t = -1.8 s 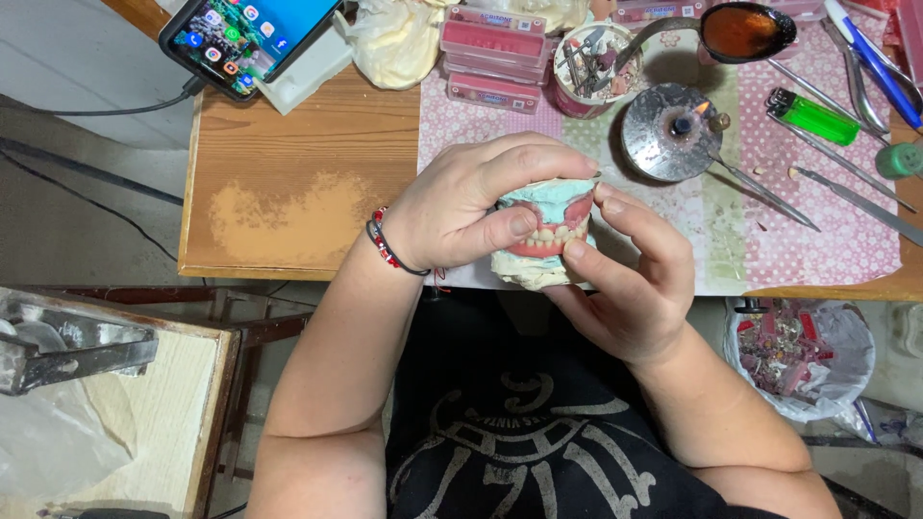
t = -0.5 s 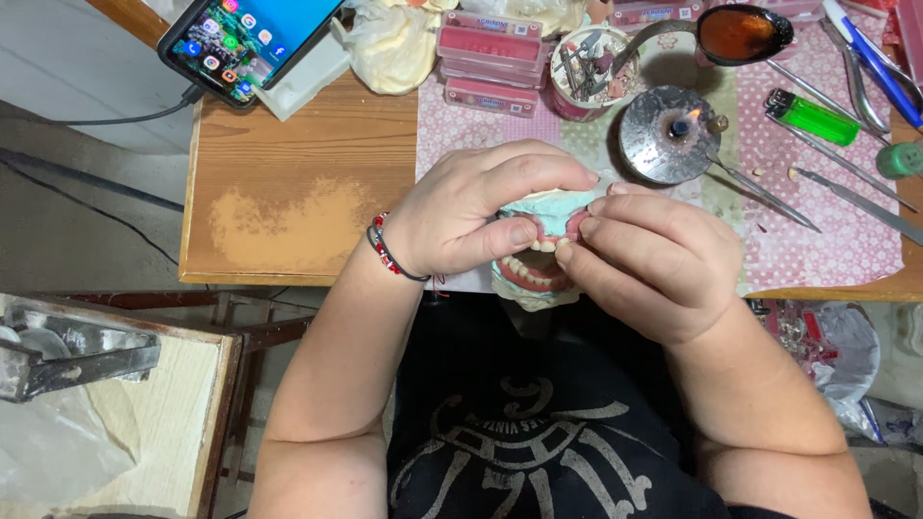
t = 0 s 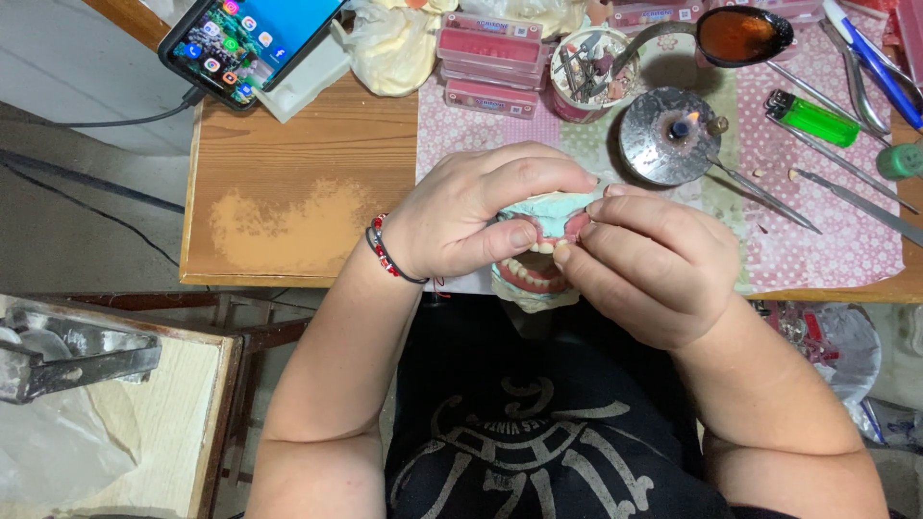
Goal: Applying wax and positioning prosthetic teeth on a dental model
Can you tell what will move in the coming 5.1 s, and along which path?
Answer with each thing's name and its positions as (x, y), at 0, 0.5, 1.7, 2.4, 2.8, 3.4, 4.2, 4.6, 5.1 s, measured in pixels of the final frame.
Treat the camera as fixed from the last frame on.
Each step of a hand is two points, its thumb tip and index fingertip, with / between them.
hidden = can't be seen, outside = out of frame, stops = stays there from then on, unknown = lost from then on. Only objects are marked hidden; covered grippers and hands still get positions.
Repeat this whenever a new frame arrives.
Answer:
right hand: (563, 249)/(563, 252) (562, 248)/(562, 251) (563, 247)/(566, 252) (559, 243)/(560, 252) (560, 246)/(562, 251) (554, 334)/(617, 220) (528, 301)/(588, 195) (534, 302)/(585, 238) (534, 302)/(569, 245)

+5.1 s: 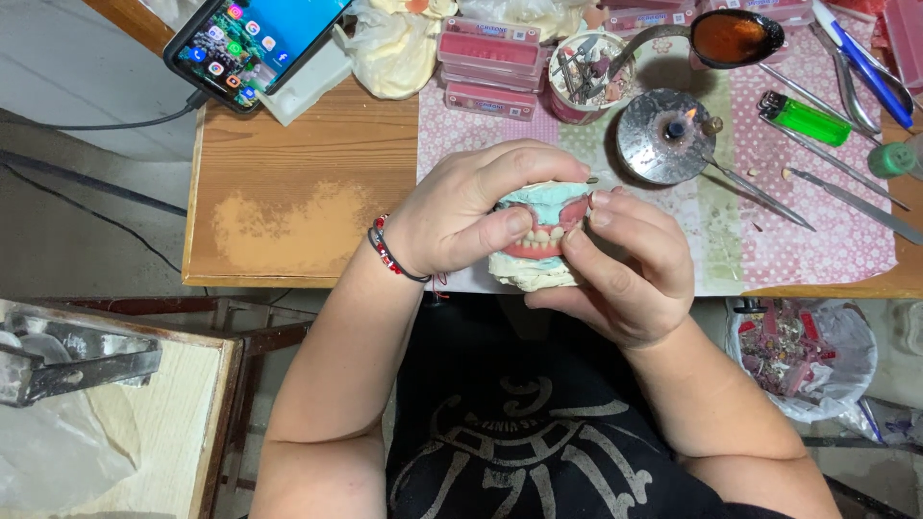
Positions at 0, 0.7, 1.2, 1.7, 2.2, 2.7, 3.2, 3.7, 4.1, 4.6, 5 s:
dental model on hinged articulator: (541, 236) (541, 237) (540, 239) (540, 240) (541, 242) (541, 228) (525, 187) (522, 197) (540, 230) stops
left hand: (532, 215)/(576, 176) (530, 216)/(577, 178) (530, 220)/(575, 180) (532, 224)/(577, 183) (530, 221)/(579, 183) (529, 206)/(574, 161) (487, 155)/(537, 106) (495, 171)/(543, 121) (527, 210)/(574, 168) (519, 190)/(566, 152) (521, 192)/(567, 156)
right hand: (537, 299)/(571, 243) (537, 299)/(572, 255) (535, 299)/(566, 270) (534, 299)/(564, 274) (534, 300)/(563, 274) (539, 294)/(569, 254) (528, 252)/(575, 191) (521, 274)/(565, 225) (533, 286)/(568, 261) (561, 274)/(578, 251) (569, 224)/(556, 217)

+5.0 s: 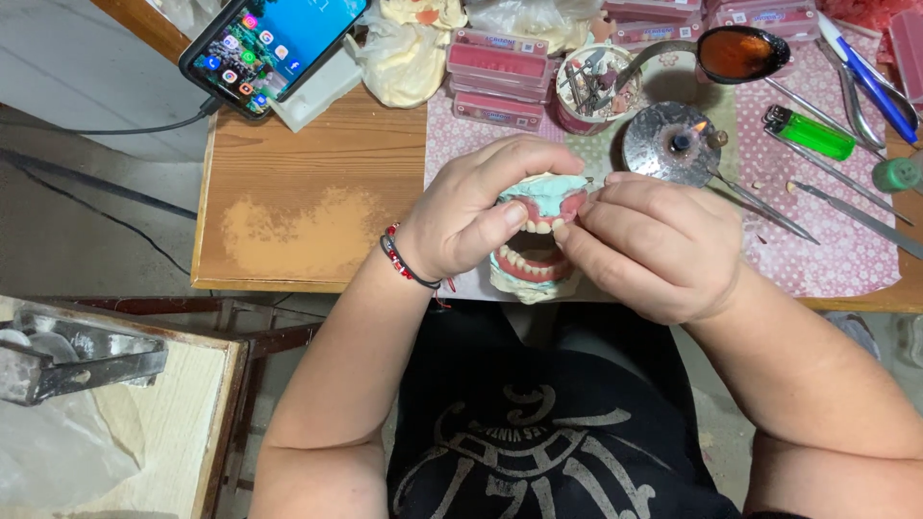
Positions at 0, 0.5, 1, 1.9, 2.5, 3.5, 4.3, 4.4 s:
dental model on hinged articulator: (538, 236) (539, 238) (540, 239) (535, 212) (531, 199) (538, 219) stops
left hand: (525, 205)/(571, 169) (526, 208)/(573, 171) (527, 208)/(575, 172) (513, 169)/(552, 125) (498, 141)/(530, 96) (508, 208)/(535, 157) (499, 184)/(533, 140) (498, 179)/(532, 137)
right hand: (571, 236)/(559, 229) (564, 237)/(557, 230) (568, 240)/(556, 229) (547, 300)/(596, 217) (544, 303)/(589, 215) (552, 292)/(594, 179) (535, 295)/(586, 186) (535, 299)/(586, 190)

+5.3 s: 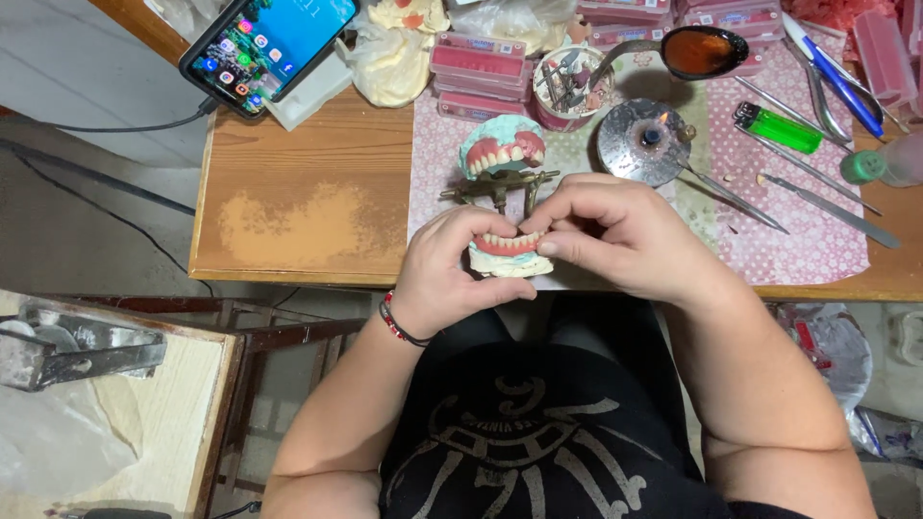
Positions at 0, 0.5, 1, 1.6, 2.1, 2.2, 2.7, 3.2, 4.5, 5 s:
green lighter: (779, 128) (779, 128) (779, 128) (779, 128) (779, 128) (779, 128) (779, 128) (779, 128) (762, 96) (765, 97)
right hand: (530, 241)/(526, 232) (533, 246)/(539, 240) (533, 244)/(542, 239) (682, 215)/(682, 212) (789, 199)/(791, 187) (792, 201)/(795, 185) (801, 172)/(810, 171) (791, 196)/(790, 182) (754, 125)/(753, 120) (781, 109)/(784, 103)

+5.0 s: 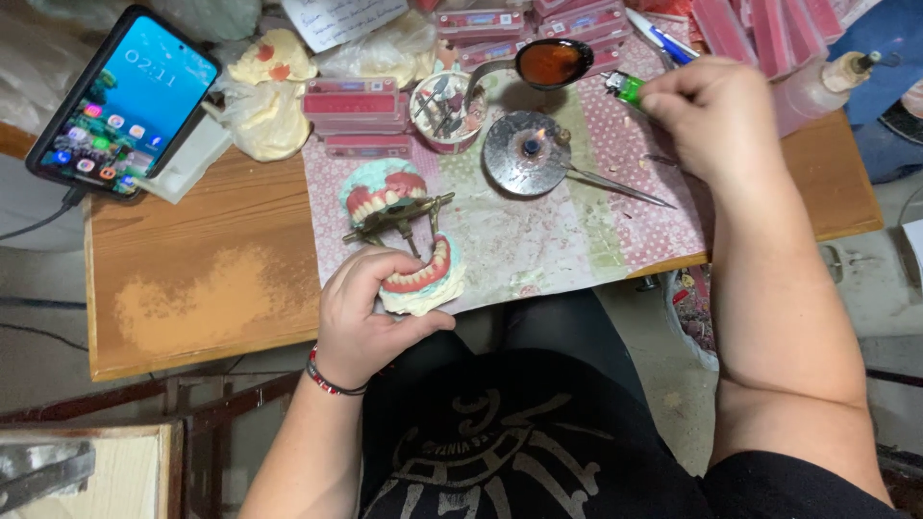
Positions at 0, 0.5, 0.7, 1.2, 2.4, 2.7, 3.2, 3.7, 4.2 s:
metal wax spatula: (620, 187) (620, 187) (620, 187) (620, 187) (620, 187) (620, 187) (592, 186) (565, 231) (448, 278)
right hand: (643, 97)/(644, 91) (457, 261)/(450, 247) (434, 277)/(417, 256) (423, 276)/(430, 271) (619, 134)/(624, 121) (623, 121)/(622, 115) (624, 205)/(636, 198) (582, 242)/(593, 193) (419, 285)/(412, 267)

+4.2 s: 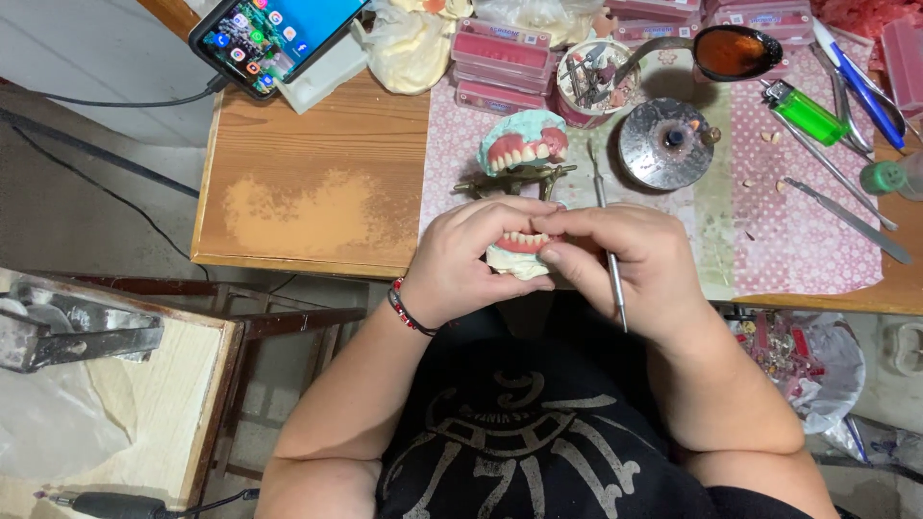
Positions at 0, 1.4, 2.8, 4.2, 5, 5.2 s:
metal wax spatula: (609, 242) (713, 235) (854, 143) (648, 299) (762, 176) (760, 176)
left hand: (560, 279)/(542, 231) (564, 284)/(551, 221) (527, 266)/(569, 198) (549, 263)/(569, 201) stops
right hand: (540, 247)/(538, 228) (668, 228)/(667, 217) (826, 130)/(810, 110) (632, 305)/(615, 292) (766, 177)/(746, 158) (764, 179)/(745, 162)

